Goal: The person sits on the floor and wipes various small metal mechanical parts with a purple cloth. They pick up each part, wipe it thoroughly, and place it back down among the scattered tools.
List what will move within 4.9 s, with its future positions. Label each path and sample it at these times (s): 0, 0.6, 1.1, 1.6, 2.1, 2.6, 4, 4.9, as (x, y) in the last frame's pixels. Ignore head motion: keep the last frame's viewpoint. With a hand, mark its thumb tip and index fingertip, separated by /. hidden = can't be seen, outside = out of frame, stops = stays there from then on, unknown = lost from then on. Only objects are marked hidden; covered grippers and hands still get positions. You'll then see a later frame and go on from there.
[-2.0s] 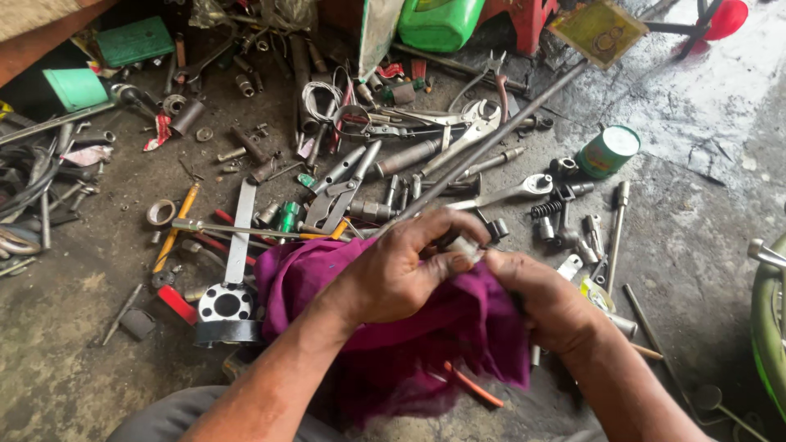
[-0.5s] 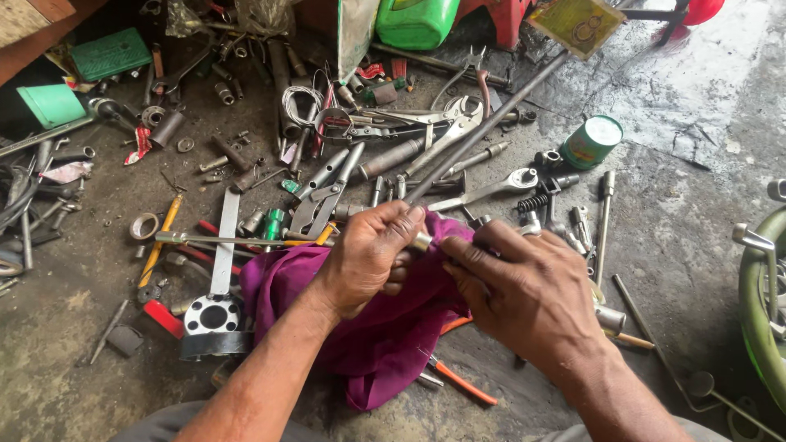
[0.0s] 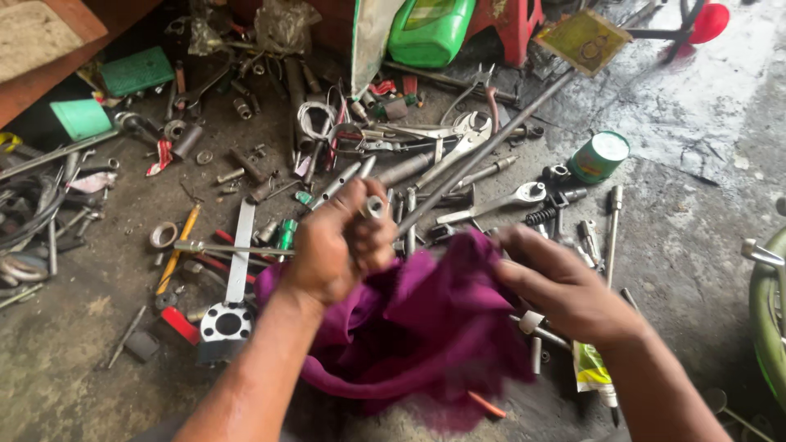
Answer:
purple cloth: (411, 325) (385, 337) (380, 341) (384, 344) (383, 347) (375, 350) (385, 340) (385, 340)
small steel socket: (375, 207) (430, 240) (443, 246) (442, 246) (441, 247) (431, 272) (435, 251) (411, 239)
dark-handled screwdriver: hidden hidden hidden hidden (466, 243) hidden (519, 254) (503, 260)
left hand: (357, 176)/(380, 196) (420, 218)/(433, 232) (441, 223)/(430, 252) (447, 252)/(445, 245) (440, 247)/(438, 246) (439, 230)/(436, 265) (419, 250)/(438, 247) (394, 236)/(423, 215)
right hand: (501, 275)/(477, 263) (458, 272)/(446, 244) (455, 272)/(454, 250) (456, 273)/(450, 256) (460, 276)/(454, 255) (461, 292)/(454, 265) (486, 267)/(481, 254) (541, 252)/(548, 275)

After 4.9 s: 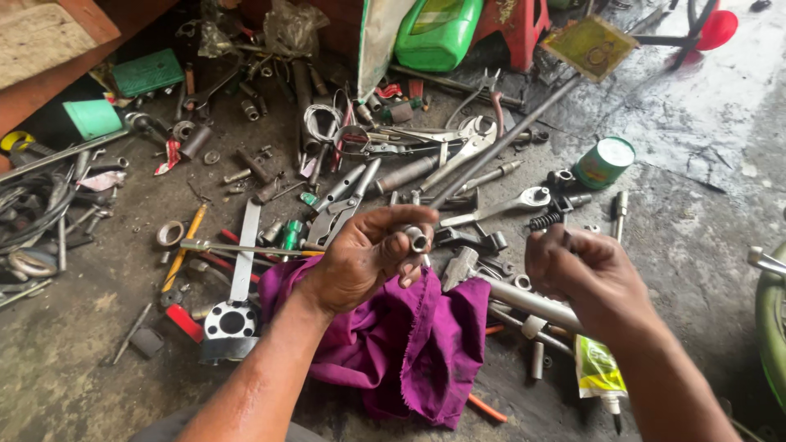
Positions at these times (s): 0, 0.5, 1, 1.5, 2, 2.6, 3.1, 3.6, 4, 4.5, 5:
purple cloth: (387, 338) (387, 338) (382, 342) (373, 310) (358, 319) (355, 310) (353, 305) (376, 318) (350, 312) (371, 330) (356, 320)
short chrome socket: (547, 241) (547, 241) (547, 241) (547, 241) (545, 238) hidden hidden (531, 276) (473, 266) (428, 231) (451, 254)
dark-handled screwdriver: (509, 264) (499, 267) outside (444, 298) hidden hidden (506, 285) (541, 340) (502, 317) (520, 265) (497, 256)
left hand: (400, 237)/(430, 217) (446, 258)/(483, 253) (427, 326)/(412, 302) (342, 191)/(357, 192) (307, 204)/(337, 209) (485, 303)/(498, 299) (467, 259)/(463, 265) (409, 230)/(424, 215) (485, 275)/(492, 247) (436, 241)/(444, 217) (453, 256)/(465, 238)
right hand: (546, 256)/(554, 279) (465, 276)/(459, 248) outside (417, 324)/(411, 277) (535, 250)/(545, 234) (504, 278)/(495, 293) (478, 275)/(487, 267) (552, 241)/(519, 267) (507, 243)/(474, 270) (498, 278)/(496, 241) (478, 282)/(471, 258)

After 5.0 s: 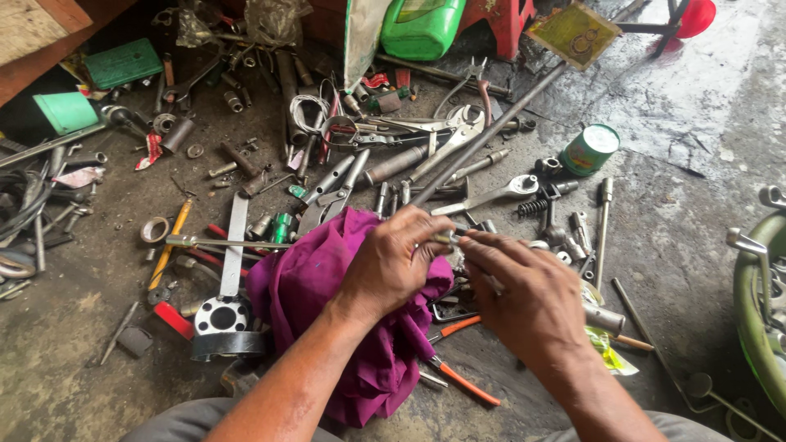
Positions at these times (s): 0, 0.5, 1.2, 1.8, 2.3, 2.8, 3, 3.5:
purple cloth: (350, 307) (347, 309) (366, 313) (348, 301) (353, 302) (357, 309) stops
short chrome socket: (443, 237) (438, 239) (413, 196) (449, 241) (450, 248) (435, 226) (444, 234) (438, 224)
dark-handled screwdriver: (488, 240) (466, 232) (524, 250) (507, 235) (503, 241) (500, 263) (512, 246) (498, 261)
left hand: (444, 241)/(456, 222) (452, 252)/(449, 227) (419, 212)/(426, 197) (459, 256)/(463, 226) (471, 265)/(463, 251) (447, 240)/(440, 221) (451, 247)/(446, 231) (450, 236)/(448, 222)
right hand: (470, 265)/(463, 242) (473, 266)/(469, 245) (491, 250)/(502, 241) (483, 242)/(482, 239) (478, 241)/(474, 235) (457, 258)/(455, 239) (465, 249)/(468, 239) (459, 256)/(456, 232)

